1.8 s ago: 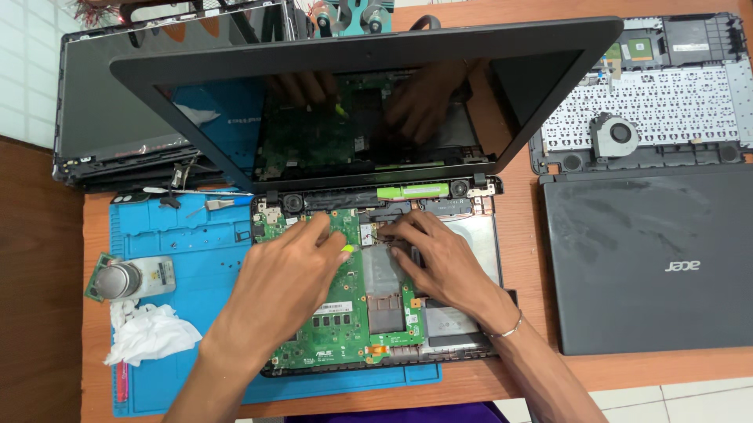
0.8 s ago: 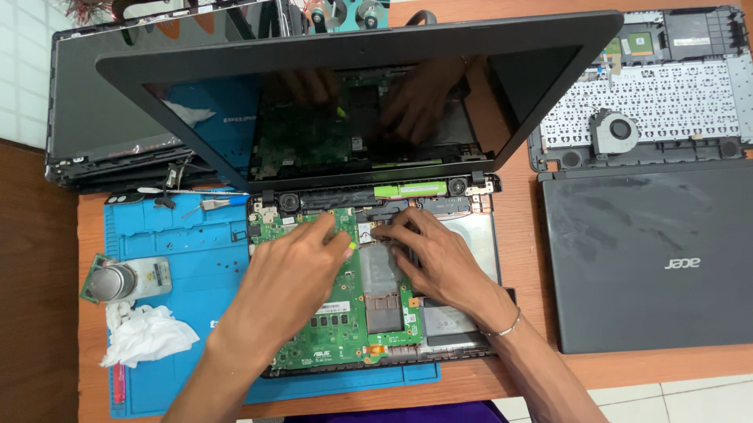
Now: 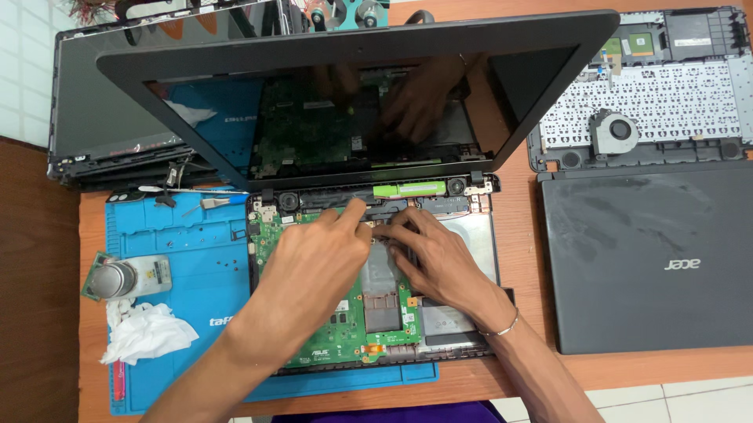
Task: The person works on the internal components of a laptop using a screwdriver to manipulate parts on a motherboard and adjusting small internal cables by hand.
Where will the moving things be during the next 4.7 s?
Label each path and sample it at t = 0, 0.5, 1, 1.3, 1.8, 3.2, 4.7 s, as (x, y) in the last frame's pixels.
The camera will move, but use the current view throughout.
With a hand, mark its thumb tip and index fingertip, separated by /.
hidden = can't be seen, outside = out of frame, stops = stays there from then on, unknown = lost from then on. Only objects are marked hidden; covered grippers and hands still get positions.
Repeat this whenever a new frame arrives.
lime green screwdriver: hidden hidden (340, 265) (325, 274) (204, 294) (207, 319) (218, 297)
left hand: (337, 255)/(344, 241) (327, 258)/(334, 248) (332, 282)/(317, 275) (319, 288)/(299, 286) (197, 303)/(192, 299) (192, 328)/(194, 323) (208, 308)/(207, 299)
right hand: (393, 254)/(380, 233) (387, 254)/(375, 232) (377, 275)/(370, 254) (362, 277)/(359, 263) (310, 283)/(307, 271) (247, 292)/(248, 280) (270, 289)/(269, 276)

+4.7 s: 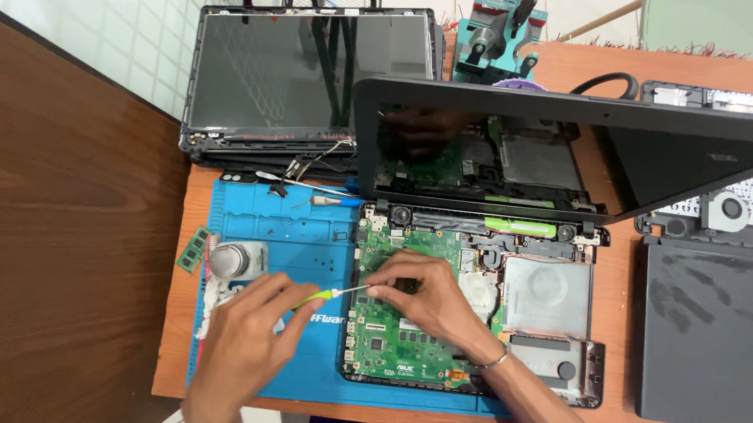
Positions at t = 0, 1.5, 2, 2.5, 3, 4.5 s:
lime green screwdriver: (325, 295) hidden hidden hidden hidden (268, 307)
left hand: (315, 305)/(313, 294) (347, 243)/(346, 233) (359, 240)/(358, 231) (367, 240)/(366, 230) (355, 244)/(354, 229) (270, 317)/(261, 306)
right hand: (368, 294)/(365, 280) (392, 273)/(388, 239) (394, 275)/(393, 245) (395, 276)/(396, 248) (396, 275)/(396, 245) (344, 241)/(320, 229)

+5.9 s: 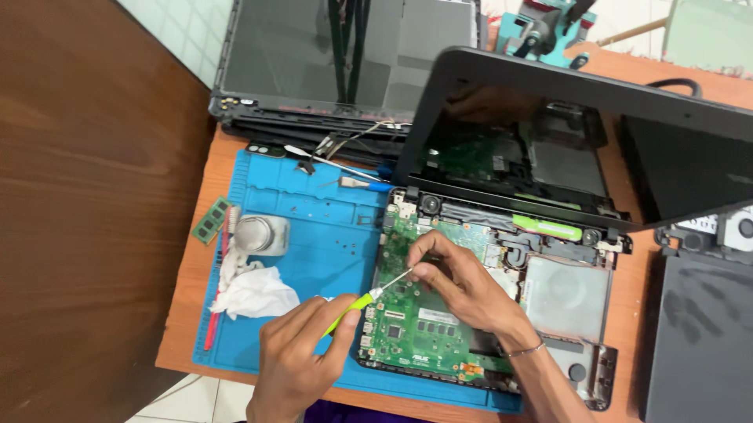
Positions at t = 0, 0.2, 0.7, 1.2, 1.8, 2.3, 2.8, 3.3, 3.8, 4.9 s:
lime green screwdriver: (365, 301) (380, 300) (416, 306) (477, 280) (500, 274) hidden hidden hidden hidden (471, 270)
left hand: (350, 309)/(347, 297) (368, 310)/(366, 297) (406, 317)/(406, 296) (472, 292)/(457, 287) (477, 280)/(476, 282) (481, 286)/(487, 278) (491, 279)/(485, 271) (508, 279)/(521, 258) (471, 279)/(493, 267) (467, 279)/(454, 270)
right hand: (414, 269)/(414, 267) (428, 273)/(429, 272) (452, 301)/(454, 292) (510, 286)/(507, 258) (513, 287)/(509, 260) (516, 288)/(515, 262) (514, 290)/(513, 261) (517, 291)/(519, 265) (515, 286)/(515, 257) (508, 281)/(507, 255)

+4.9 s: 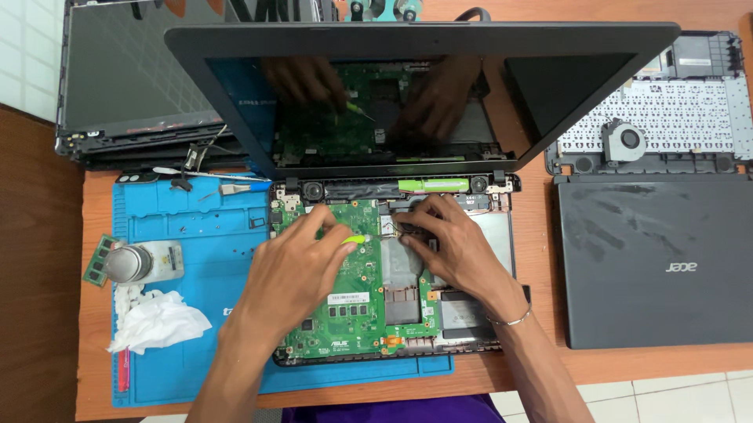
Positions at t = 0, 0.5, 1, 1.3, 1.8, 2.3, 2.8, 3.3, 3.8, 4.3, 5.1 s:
lime green screwdriver: (356, 240) (331, 252) (262, 268) (210, 301) (154, 325) (158, 325) (153, 328) (155, 329) (192, 317) (277, 312) (322, 296)
left hand: (353, 249)/(342, 244) (323, 262)/(319, 252) (256, 280)/(248, 269) (203, 314)/(200, 306) (151, 336)/(145, 327) (157, 337)/(150, 328) (152, 341)/(144, 330) (154, 342)/(146, 332) (189, 330)/(183, 318) (268, 325)/(259, 309) (314, 310)/(305, 291)
right hand: (403, 241)/(396, 216) (380, 254)/(377, 226) (319, 255)/(317, 243) (272, 260)/(266, 251) (226, 261)/(217, 247) (195, 238)/(170, 235) (192, 235)/(183, 233) (164, 231)/(173, 222) (268, 255)/(267, 256) (335, 274)/(341, 269) (381, 284)/(376, 245)

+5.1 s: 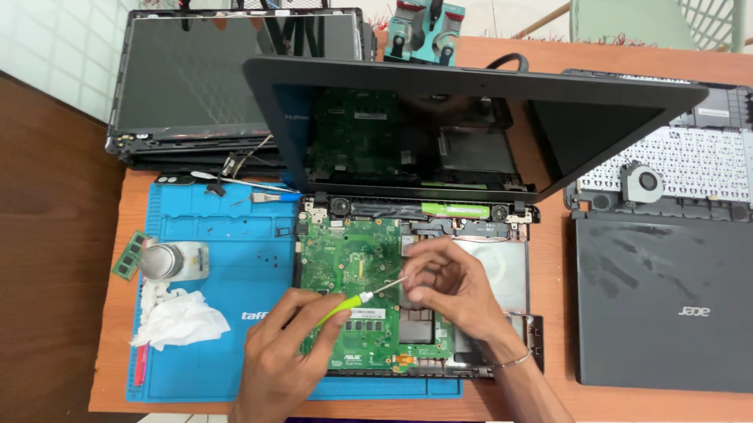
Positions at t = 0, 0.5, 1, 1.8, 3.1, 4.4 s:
lime green screwdriver: (354, 302) (377, 259) (381, 252) hidden hidden hidden
left hand: (345, 315)/(339, 296) (366, 274)/(368, 264) (372, 270)/(383, 261) (400, 267)/(406, 252) (406, 269)/(401, 264) (400, 260)/(403, 244)
right hand: (409, 296)/(406, 258) (428, 267)/(414, 243) (431, 268)/(416, 242) (435, 270)/(426, 248) (437, 270)/(431, 247) (433, 266)/(431, 235)

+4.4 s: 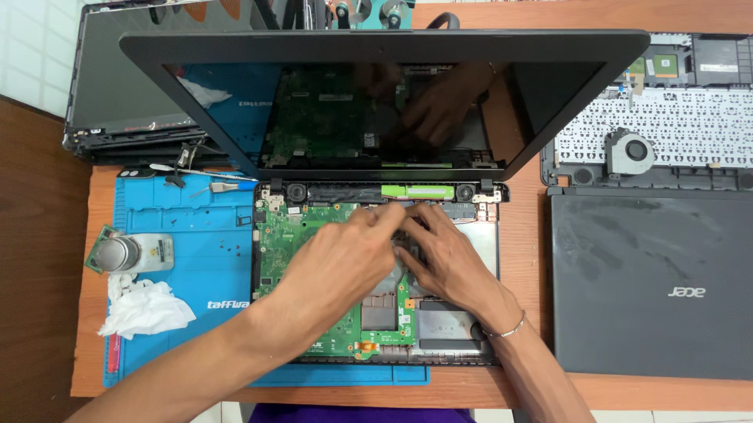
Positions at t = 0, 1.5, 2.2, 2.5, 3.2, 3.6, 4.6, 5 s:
left hand: (355, 248)/(358, 231) (365, 254)/(361, 247) (360, 249)/(359, 233) (347, 241)/(348, 226) (359, 257)/(355, 253) (346, 243)/(345, 236) (361, 258)/(362, 248) (330, 255)/(345, 238)

